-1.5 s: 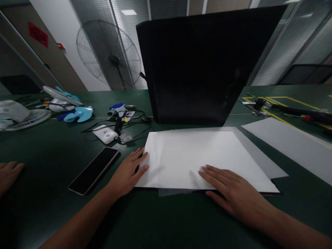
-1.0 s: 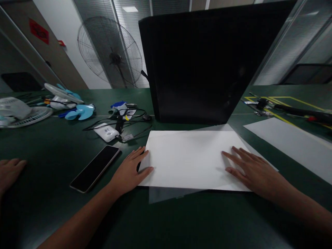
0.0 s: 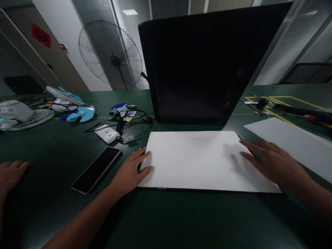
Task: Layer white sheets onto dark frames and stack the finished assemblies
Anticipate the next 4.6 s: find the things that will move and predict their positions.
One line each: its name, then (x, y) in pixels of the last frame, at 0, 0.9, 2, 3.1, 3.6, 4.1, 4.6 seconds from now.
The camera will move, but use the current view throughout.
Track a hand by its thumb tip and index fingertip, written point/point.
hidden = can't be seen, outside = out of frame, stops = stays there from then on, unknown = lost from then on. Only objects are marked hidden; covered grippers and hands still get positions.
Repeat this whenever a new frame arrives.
silvery grey film sheet: (294, 142) hidden (213, 160) (199, 160) (199, 160) (199, 160) (203, 156)
left hand: (153, 166)/(149, 152) (152, 164)/(149, 152) (153, 167)/(149, 152) (150, 165)/(149, 152) (151, 166)/(149, 152) (150, 167)/(149, 151) (165, 188)/(174, 179)

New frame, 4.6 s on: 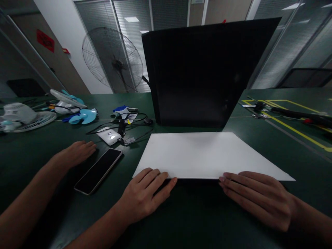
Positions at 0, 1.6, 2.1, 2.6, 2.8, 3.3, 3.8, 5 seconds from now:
black flat display panel: (202, 163) (302, 181) (265, 184) (227, 187) (206, 173) (199, 171) stops
silvery grey film sheet: (202, 156) (301, 144) (318, 150) outside outside outside (330, 152) (198, 168)
left hand: (166, 187)/(175, 179) (286, 132)/(290, 130) unknown

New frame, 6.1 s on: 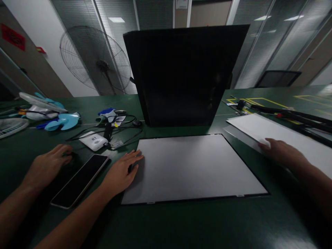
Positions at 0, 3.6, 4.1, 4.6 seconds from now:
opaque white sheet: (285, 138) (285, 138) (285, 138) (300, 141)

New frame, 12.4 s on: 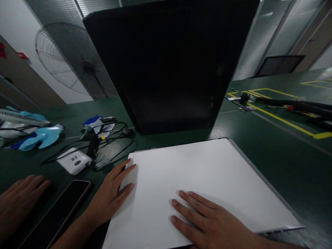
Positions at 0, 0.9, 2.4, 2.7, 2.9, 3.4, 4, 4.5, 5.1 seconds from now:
black flat display panel: (192, 194) (190, 186) (178, 176) (176, 173) (175, 171) (236, 202) (313, 172) (327, 146) (188, 193)
opaque white sheet: (191, 192) (189, 185) (179, 174) (177, 172) (176, 168) (246, 172) (283, 160) (310, 151) (310, 151)
translucent plastic film: (200, 190) (191, 198) (191, 221) (194, 239) outside hidden hidden hidden hidden
left hand: (132, 183)/(136, 166) (128, 186)/(134, 166) (130, 192)/(135, 170) (121, 201)/(140, 184) unknown
right hand: outside/(170, 218) outside/(171, 233) outside outside outside unknown

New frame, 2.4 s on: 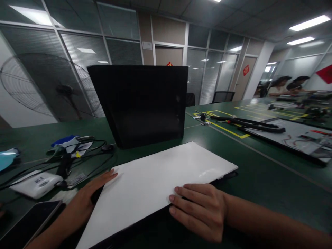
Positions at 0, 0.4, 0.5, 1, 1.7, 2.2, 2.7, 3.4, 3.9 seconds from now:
black flat display panel: (158, 187) (157, 185) (157, 185) (225, 207) (253, 163) (261, 144) (176, 221) (156, 190) (152, 191)
opaque white sheet: (158, 182) (156, 180) (155, 175) (205, 166) (225, 153) (238, 146) stops
translucent plastic film: (158, 182) (158, 182) (158, 181) (233, 175) hidden hidden (267, 160) (233, 151) (217, 174)
left hand: (111, 194)/(117, 174) (105, 194)/(122, 181) unknown
right hand: (181, 219)/(172, 209) (182, 210)/(176, 201) (183, 199)/(177, 192) (238, 196)/(226, 193) (251, 145)/(244, 140) (290, 154)/(276, 142) (188, 197)/(185, 182) (213, 148)/(215, 150) (183, 170)/(185, 170)

